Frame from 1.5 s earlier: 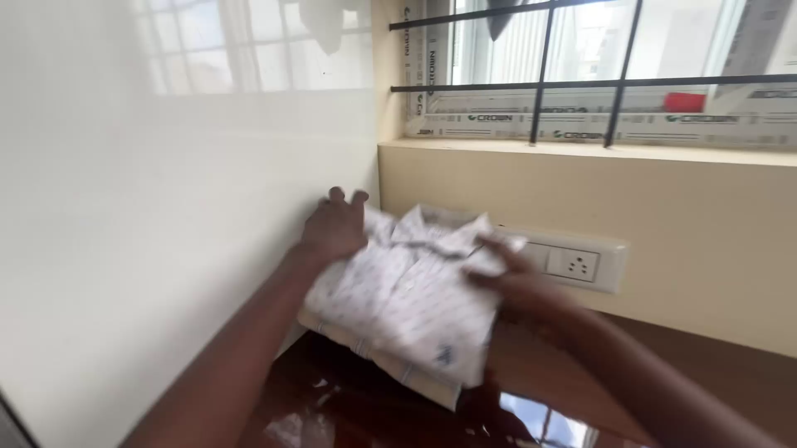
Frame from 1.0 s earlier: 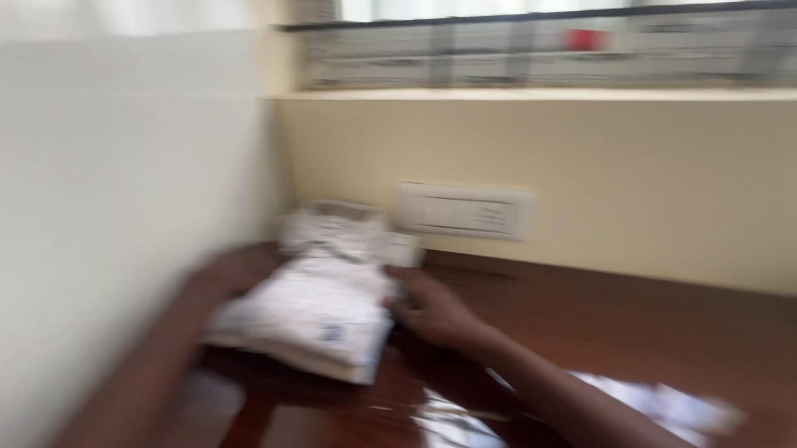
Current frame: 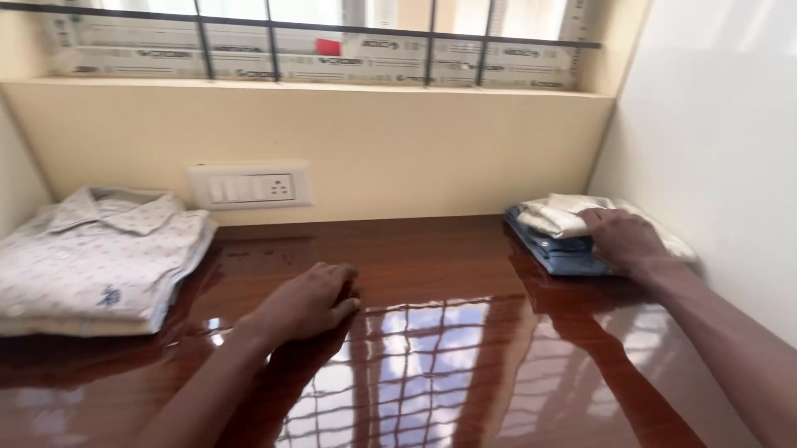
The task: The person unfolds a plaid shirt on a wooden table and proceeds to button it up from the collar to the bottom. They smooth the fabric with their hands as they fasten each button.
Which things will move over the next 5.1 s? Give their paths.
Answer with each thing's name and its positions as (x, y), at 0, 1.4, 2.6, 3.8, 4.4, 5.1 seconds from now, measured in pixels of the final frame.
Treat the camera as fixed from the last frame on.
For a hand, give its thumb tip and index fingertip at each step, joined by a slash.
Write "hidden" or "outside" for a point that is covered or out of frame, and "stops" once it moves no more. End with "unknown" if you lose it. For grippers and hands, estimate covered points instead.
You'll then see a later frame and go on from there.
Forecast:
beige plaid shirt: (592, 219) (361, 331) (356, 440) (397, 301) (403, 336) (412, 354)
left hand: (358, 303)/(353, 276) (309, 305)/(299, 284) outside/(245, 438) (199, 218)/(177, 213) (245, 237)/(227, 218) (358, 239)/(364, 223)
right hand: (594, 245)/(582, 217) (405, 291)/(393, 271) (489, 382)/(462, 335) unknown

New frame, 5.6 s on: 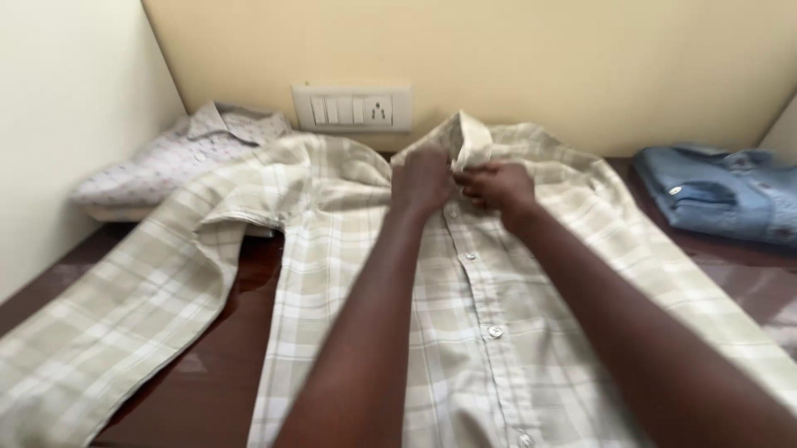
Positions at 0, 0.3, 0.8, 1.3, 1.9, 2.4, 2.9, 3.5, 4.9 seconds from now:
beige plaid shirt: (486, 324) (475, 327) (473, 335) (473, 337) (480, 340) (477, 341) (479, 341) (481, 348) (484, 348)
left hand: (448, 181)/(445, 172) (440, 213)/(442, 200) (432, 217)/(437, 204) (424, 213)/(429, 199) (435, 230)/(433, 199) (448, 227)/(444, 223) (451, 231)/(442, 227) (458, 226)/(446, 224) (449, 205)/(448, 212)
right hand: (457, 175)/(459, 176) (454, 202)/(457, 202) (453, 203)/(454, 207) (453, 198)/(453, 205) (440, 239)/(452, 218) (456, 231)/(469, 238) (457, 223)/(465, 221) (465, 214)/(471, 214) (461, 203)/(457, 207)

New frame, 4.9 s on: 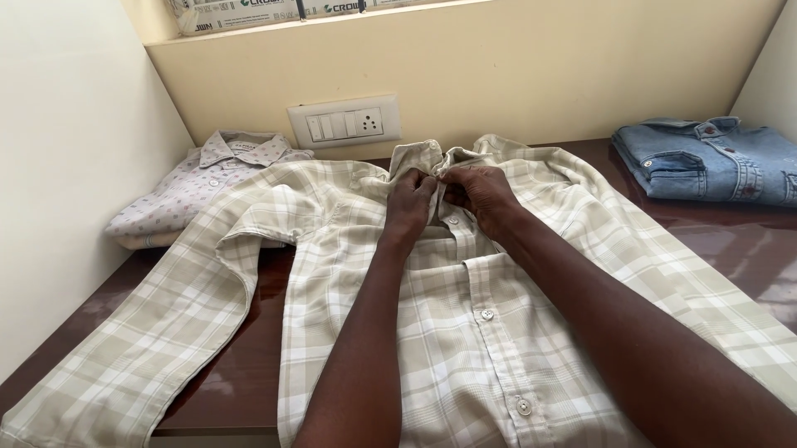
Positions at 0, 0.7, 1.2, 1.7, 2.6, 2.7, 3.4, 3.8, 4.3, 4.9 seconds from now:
beige plaid shirt: (479, 315) (481, 317) (483, 311) (479, 309) (479, 305) (478, 303) (484, 303) (485, 292) stops
left hand: (433, 177)/(434, 185) (423, 168)/(416, 176) (428, 198)/(409, 169) (455, 215)/(447, 205) (450, 205)/(452, 198) (449, 204)/(452, 197) (450, 262)/(452, 218) (466, 237)/(458, 223) (456, 232)/(469, 218) (472, 226)/(465, 215)
right hand: (445, 174)/(442, 178) (452, 162)/(452, 165) (440, 224)/(464, 223) (461, 201)/(467, 204) (466, 190)/(469, 195) (467, 187)/(471, 191) (462, 261)/(487, 239) (471, 235)/(490, 230) (467, 240)/(488, 230) (476, 221)/(496, 220)

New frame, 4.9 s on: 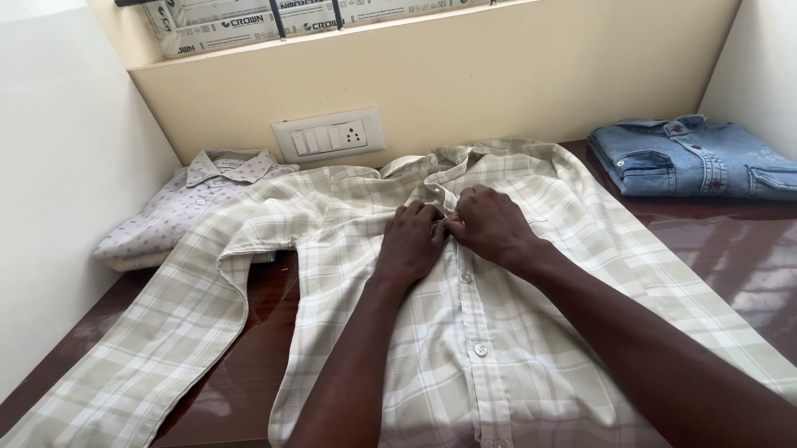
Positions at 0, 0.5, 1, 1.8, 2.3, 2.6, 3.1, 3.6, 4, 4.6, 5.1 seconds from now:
beige plaid shirt: (466, 292) (464, 289) (460, 287) (449, 276) (450, 283) (453, 281) (448, 281) (449, 276) (448, 280) (446, 284) (448, 259)
left hand: (445, 229)/(439, 217) (447, 216)/(442, 214) (438, 254)/(420, 214) (432, 232)/(417, 201) (441, 241)/(439, 228) (449, 245)/(438, 237) (439, 233)/(433, 232) (435, 235)/(434, 235) (436, 246)/(425, 226) (416, 298)/(387, 251) (422, 229)/(420, 212)
right hand: (448, 222)/(469, 220) (454, 210)/(459, 227) (443, 218)/(455, 217) (426, 230)/(450, 222) (453, 243)/(463, 249) (455, 236)/(468, 244) (446, 224)/(456, 239) (446, 228)/(453, 234) (450, 236)/(453, 230) (564, 256)/(528, 221) (442, 243)/(460, 224)

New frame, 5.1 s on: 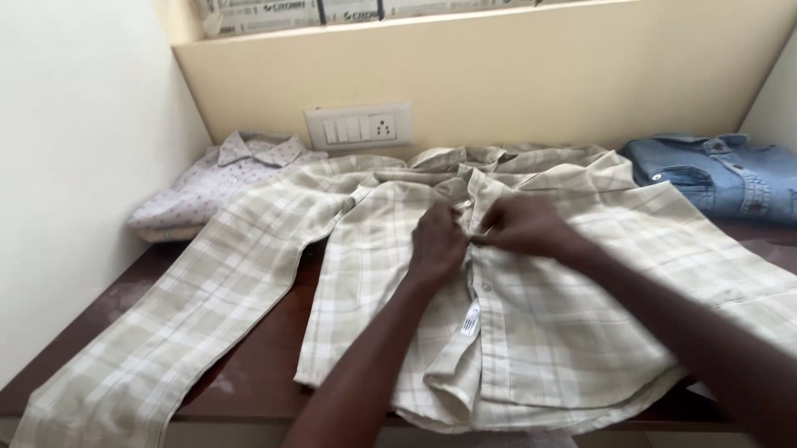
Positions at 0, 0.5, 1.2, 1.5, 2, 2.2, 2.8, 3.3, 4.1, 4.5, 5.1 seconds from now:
beige plaid shirt: (479, 255) (487, 253) (491, 254) (488, 255) (487, 255) (485, 255) (486, 254) (490, 258) (489, 234) stops
left hand: (456, 224)/(455, 208) (476, 233)/(468, 227) (482, 235)/(470, 236) (477, 231)/(472, 226) (479, 227)/(476, 224) (479, 225)/(476, 225) (475, 229)/(473, 225) (461, 295)/(425, 244) (483, 236)/(487, 223) (501, 256)/(494, 240) (496, 238)/(488, 237)
right hand: (476, 238)/(494, 222) (482, 234)/(497, 241) (487, 231)/(493, 235) (481, 223)/(495, 222) (490, 217)/(490, 225) (490, 215)/(494, 217) (487, 226)/(483, 227) (548, 290)/(536, 248) (484, 237)/(506, 239) (504, 249)/(515, 251) (503, 225)/(501, 234)

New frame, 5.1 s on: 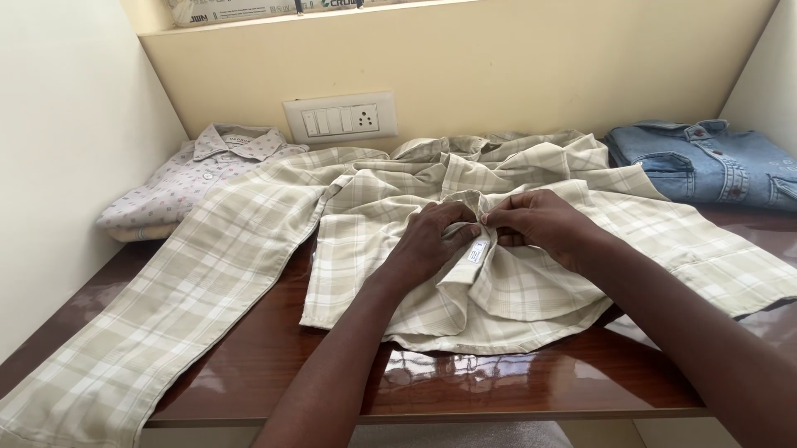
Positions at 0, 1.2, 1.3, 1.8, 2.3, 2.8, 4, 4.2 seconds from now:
beige plaid shirt: (471, 227) (472, 230) (467, 247) (472, 310) (460, 328) (467, 320) stops
left hand: (480, 230)/(472, 229) (458, 276)/(428, 219) (451, 311)/(422, 255) (465, 295)/(439, 247) (449, 299)/(428, 247) (444, 229)/(451, 216) (443, 207)/(443, 201) (444, 210)/(444, 201)
right hand: (487, 217)/(486, 226) (503, 228)/(514, 208) (522, 279)/(524, 229) (519, 264)/(520, 241) (499, 306)/(488, 261) (468, 210)/(465, 198) (452, 209)/(472, 173) (451, 210)/(472, 174)

